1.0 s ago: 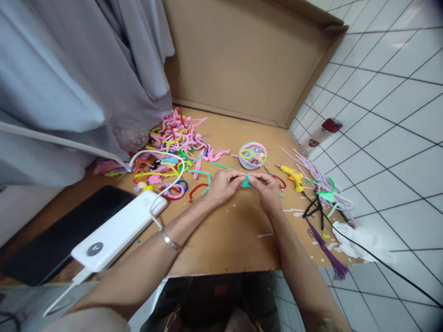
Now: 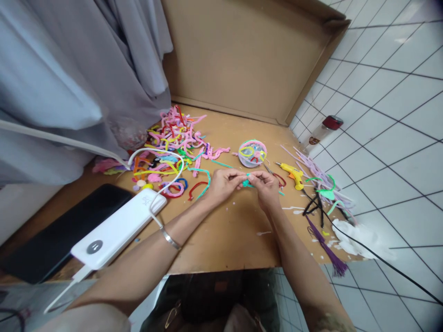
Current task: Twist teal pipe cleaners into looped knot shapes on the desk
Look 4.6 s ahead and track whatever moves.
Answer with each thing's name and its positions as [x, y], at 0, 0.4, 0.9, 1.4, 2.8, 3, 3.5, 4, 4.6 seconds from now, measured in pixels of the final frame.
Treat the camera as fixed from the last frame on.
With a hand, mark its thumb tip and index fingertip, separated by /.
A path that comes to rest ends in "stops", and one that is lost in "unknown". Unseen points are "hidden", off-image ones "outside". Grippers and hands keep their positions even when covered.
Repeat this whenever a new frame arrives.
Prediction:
teal looped pipe cleaner knot: [247, 182] [247, 179] [247, 169] [248, 149] [237, 164] [235, 163] [240, 167] stops
wavy teal pipe cleaner: [208, 173] [208, 173] [208, 173] [201, 221] [248, 185] [249, 191] [252, 175] [252, 176] [248, 174]
left hand: [250, 177]/[248, 182] [252, 179]/[246, 178] [251, 170]/[242, 175] [251, 147]/[245, 155] [239, 166]/[233, 164] [237, 164]/[231, 162] [240, 167]/[234, 171] [244, 171]/[237, 175] [245, 172]/[239, 176]
right hand: [247, 176]/[250, 178] [248, 174]/[247, 177] [259, 170]/[249, 170] [202, 204]/[195, 208] [274, 176]/[273, 177] [250, 176]/[252, 177] [234, 178]/[239, 178] [236, 177]/[243, 180] [241, 176]/[240, 186]

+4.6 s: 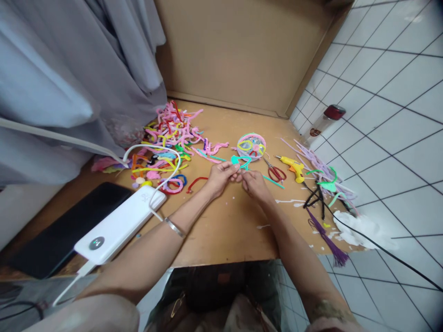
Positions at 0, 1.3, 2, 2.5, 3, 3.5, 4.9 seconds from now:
teal looped pipe cleaner knot: [238, 161] [236, 161] [236, 161] [237, 163] [237, 162] [236, 162] [243, 170]
wavy teal pipe cleaner: [246, 168] [244, 166] [244, 166] [246, 166] [245, 166] [244, 166] [250, 183]
left hand: [244, 166]/[238, 171] [242, 166]/[236, 172] [242, 167]/[236, 173] [245, 169]/[237, 175] [243, 169]/[237, 174] [242, 168]/[235, 175] [250, 175]/[244, 178]
right hand: [240, 171]/[239, 181] [238, 170]/[240, 176] [238, 170]/[242, 175] [243, 171]/[245, 170] stops

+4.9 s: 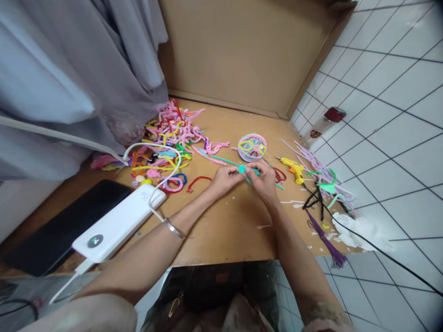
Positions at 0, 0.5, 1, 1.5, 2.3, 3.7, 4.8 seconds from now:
teal looped pipe cleaner knot: [243, 170] [242, 171] [242, 171] [244, 172] [241, 170] [237, 166] [236, 163]
wavy teal pipe cleaner: [251, 184] [250, 185] [250, 185] [251, 185] [246, 182] [244, 176] [241, 169]
left hand: [250, 175]/[244, 178] [250, 177]/[245, 177] [250, 176]/[244, 179] [249, 175]/[243, 180] [243, 171]/[242, 177] [242, 165]/[236, 171] [241, 162]/[235, 166]
right hand: [246, 168]/[244, 171] [246, 171]/[246, 173] [244, 168]/[247, 170] [245, 167]/[248, 171] [247, 167]/[240, 167] [243, 166]/[239, 161] [236, 172]/[237, 177]

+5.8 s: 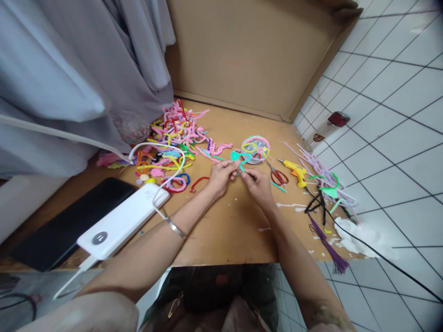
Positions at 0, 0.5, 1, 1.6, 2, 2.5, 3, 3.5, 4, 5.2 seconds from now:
teal looped pipe cleaner knot: [237, 157] [239, 164] [253, 176] [256, 176] [253, 170] [246, 162] [240, 158] [244, 161] [251, 168] [250, 173]
wavy teal pipe cleaner: [243, 169] [246, 192] [275, 201] [271, 198] [275, 191] [271, 183] [263, 163] [268, 182] [264, 196] [260, 199]
left hand: [243, 162]/[237, 170] [241, 168]/[232, 178] [256, 181]/[243, 188] [258, 182]/[246, 189] [256, 174]/[246, 182] [251, 166]/[241, 177] [245, 161]/[239, 169] [242, 165]/[234, 175] [249, 171]/[241, 181] [253, 177]/[242, 185]
right hand: [241, 172]/[238, 176] [248, 170]/[247, 174] [259, 166]/[257, 169] [266, 161]/[265, 165] [251, 167]/[253, 166] [244, 173]/[244, 167] [246, 176]/[244, 173] [292, 161]/[287, 156] [255, 167]/[256, 167] [252, 168]/[257, 169]

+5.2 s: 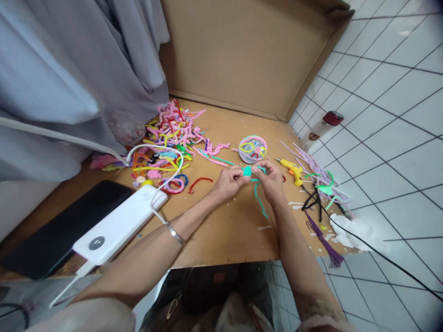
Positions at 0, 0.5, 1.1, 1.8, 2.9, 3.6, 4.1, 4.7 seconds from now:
teal looped pipe cleaner knot: [248, 172] [248, 176] [248, 183] [248, 177] [246, 173] [242, 168] [242, 169] [242, 165]
wavy teal pipe cleaner: [258, 198] [258, 198] [266, 205] [270, 198] [273, 193] [268, 188] [267, 182] [269, 182]
left hand: [251, 177]/[241, 185] [254, 176]/[248, 175] [254, 179]/[246, 183] [254, 175]/[248, 177] [251, 171]/[243, 165] [244, 164]/[239, 162] [244, 164]/[239, 166] [247, 166]/[243, 164]
right hand: [250, 167]/[255, 169] [248, 169]/[250, 172] [248, 170]/[248, 171] [251, 170]/[245, 171] [247, 172]/[241, 168] [240, 172]/[238, 173] [237, 173]/[241, 176] [239, 171]/[242, 174]

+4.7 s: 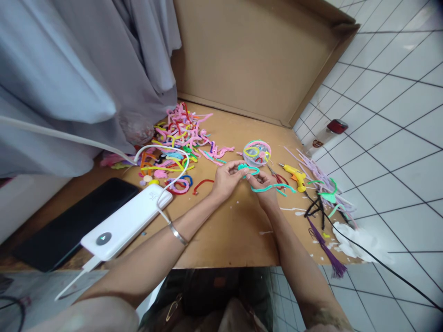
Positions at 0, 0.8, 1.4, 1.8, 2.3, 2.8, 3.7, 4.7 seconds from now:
teal looped pipe cleaner knot: [246, 169] [250, 182] [250, 185] [251, 180] [246, 184] stops
wavy teal pipe cleaner: [273, 186] [277, 196] [277, 198] [261, 204] [235, 207] [238, 205] [238, 208] [257, 207]
left hand: [251, 170]/[247, 168] [257, 182]/[248, 185] [257, 185]/[247, 187] [255, 182]/[247, 183] [248, 185]/[241, 187] [250, 182]/[241, 185] [245, 182]/[241, 186] [253, 183]/[237, 186]
right hand: [244, 175]/[246, 178] [253, 174]/[251, 175] [249, 176]/[251, 178] [253, 175]/[253, 174] [248, 179]/[248, 184] stops

